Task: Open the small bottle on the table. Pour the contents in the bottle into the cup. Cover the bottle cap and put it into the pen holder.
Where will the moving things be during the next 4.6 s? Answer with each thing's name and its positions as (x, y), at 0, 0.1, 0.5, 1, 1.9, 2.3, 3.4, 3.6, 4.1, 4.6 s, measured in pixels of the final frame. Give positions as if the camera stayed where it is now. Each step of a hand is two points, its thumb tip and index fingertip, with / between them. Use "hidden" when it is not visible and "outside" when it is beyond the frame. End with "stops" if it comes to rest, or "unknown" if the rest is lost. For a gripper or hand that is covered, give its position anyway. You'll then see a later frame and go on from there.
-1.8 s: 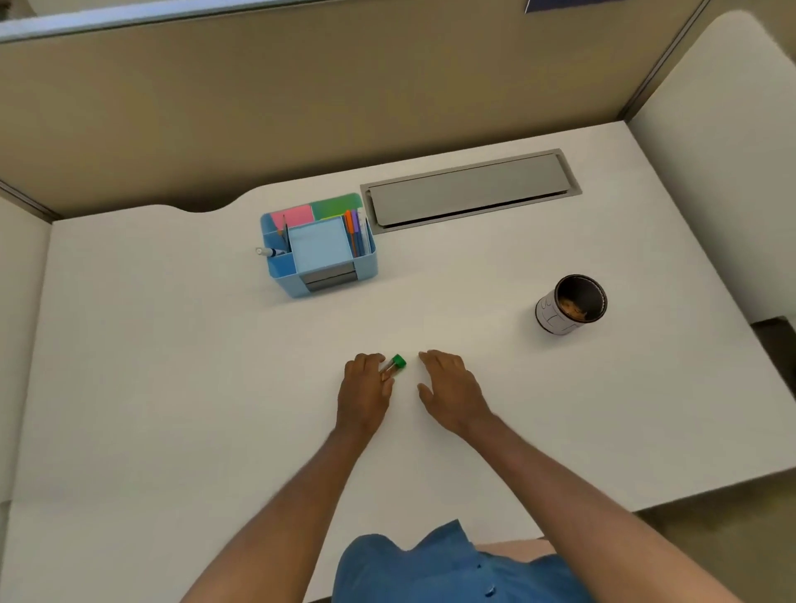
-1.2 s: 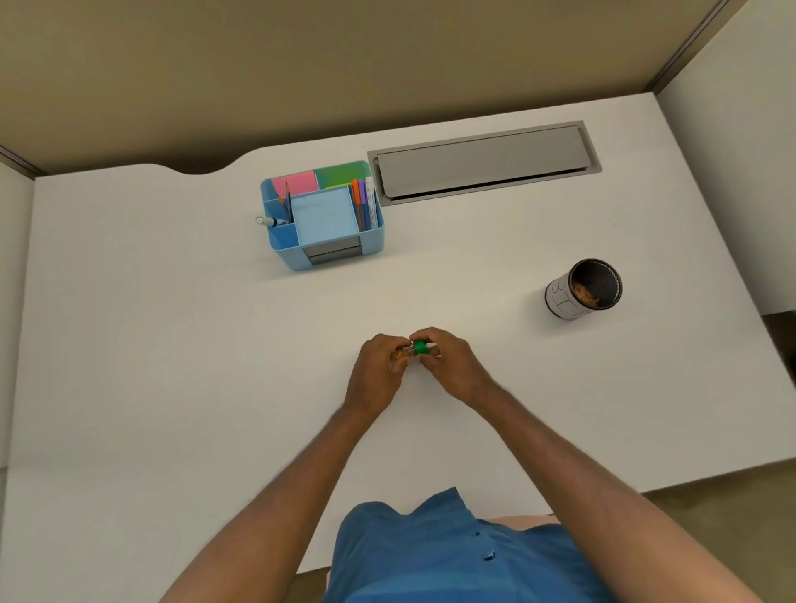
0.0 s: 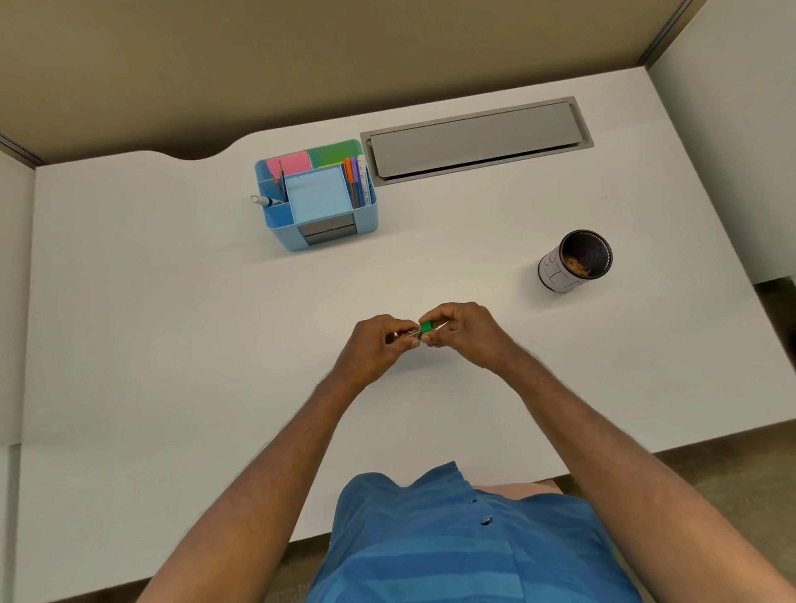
small clear bottle: (407, 333) (406, 334) (391, 329) (399, 338) (568, 286) (632, 267) (621, 269) (619, 278) (547, 311) (493, 326)
green bottle cap: (427, 327) (425, 329) (436, 320) (439, 324) (446, 325) (446, 325) (446, 325) (446, 327) (446, 331) (445, 313)
left hand: (416, 341)/(420, 329) (414, 342)/(418, 329) (397, 339)/(397, 323) (405, 346)/(406, 332) (561, 298)/(555, 283) (601, 284)/(571, 237) (577, 284)/(552, 237) (515, 300)/(498, 267) (444, 341)/(442, 328) (441, 319)/(442, 302)
right hand: (426, 341)/(422, 327) (426, 341)/(420, 327) (436, 332)/(435, 317) (436, 337)/(436, 320) (571, 300)/(576, 284) (631, 277)/(632, 264) (619, 284)/(620, 267) (613, 293)/(616, 277) (546, 322)/(547, 305) (490, 339)/(490, 319)

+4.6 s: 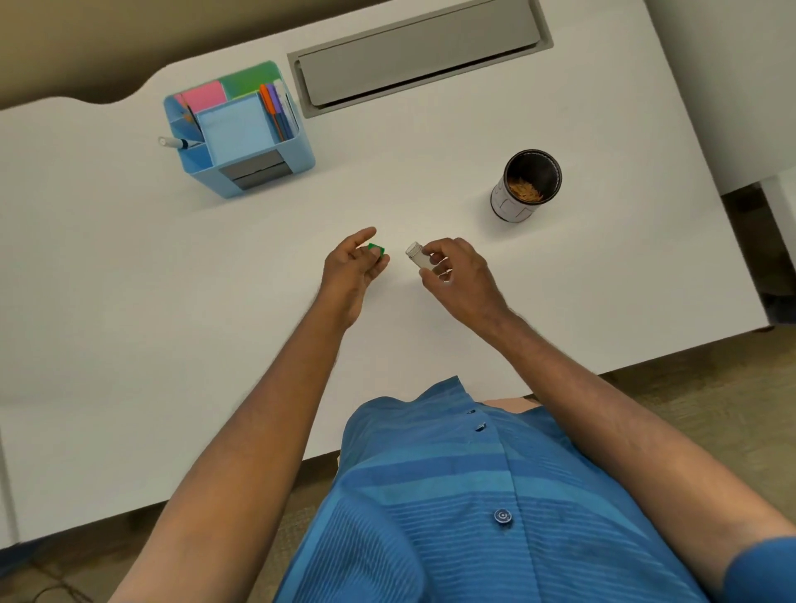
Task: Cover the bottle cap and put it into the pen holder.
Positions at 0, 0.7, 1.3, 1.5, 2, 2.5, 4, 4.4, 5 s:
small clear bottle: (425, 260) (359, 282) (313, 271) (302, 267) (301, 262) (294, 254) (286, 248) (293, 247) (294, 244)
green bottle cap: (376, 250) (333, 275) (288, 269) (279, 263) (274, 260) (264, 256) (261, 250) (265, 254) (266, 255)
left hand: (374, 256)/(375, 239) (332, 278)/(332, 269) (290, 275)/(294, 260) (281, 268)/(284, 252) (280, 266)/(281, 251) (271, 262)/(271, 250) (269, 255)/(269, 243) (269, 254)/(275, 252) (262, 241)/(278, 258)
right hand: (422, 274)/(422, 253) (355, 292)/(352, 269) (313, 280)/(311, 262) (305, 270)/(307, 262) (302, 248)/(308, 260) (288, 259)/(291, 244) (284, 253)/(293, 244) (286, 258)/(295, 243) (286, 256)/(288, 238)

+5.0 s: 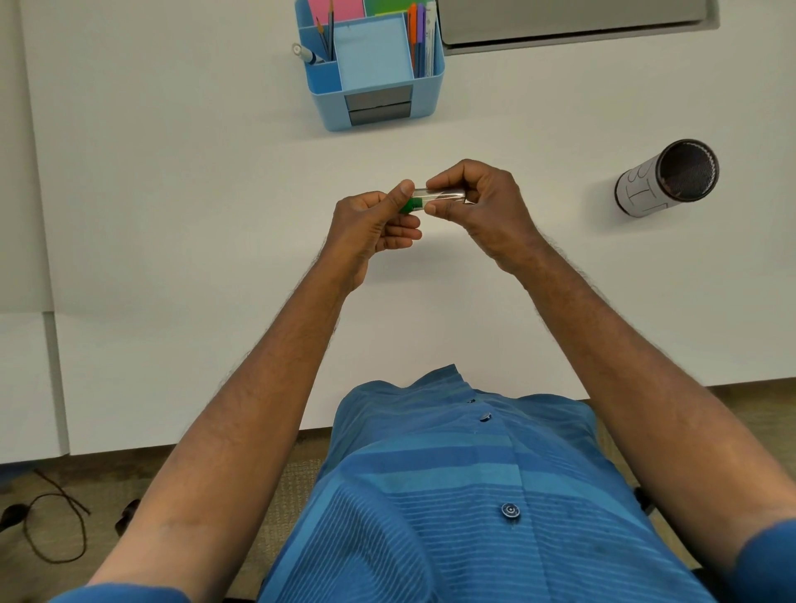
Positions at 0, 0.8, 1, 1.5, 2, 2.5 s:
small clear bottle: (439, 196) (439, 201) (440, 196) (413, 170) (338, 53) (330, 89)
green bottle cap: (412, 203) (413, 202) (414, 199) (393, 163) (346, 27) (327, 77)
left hand: (406, 185)/(412, 208) (411, 184)/(411, 208) (412, 179)/(413, 202) (394, 135)/(385, 164) (301, 82)/(300, 92) (304, 83)/(303, 82)
right hand: (429, 208)/(433, 188) (427, 215)/(434, 192) (424, 209)/(433, 187) (394, 175)/(392, 141) (341, 54)/(343, 17) (321, 86)/(324, 70)

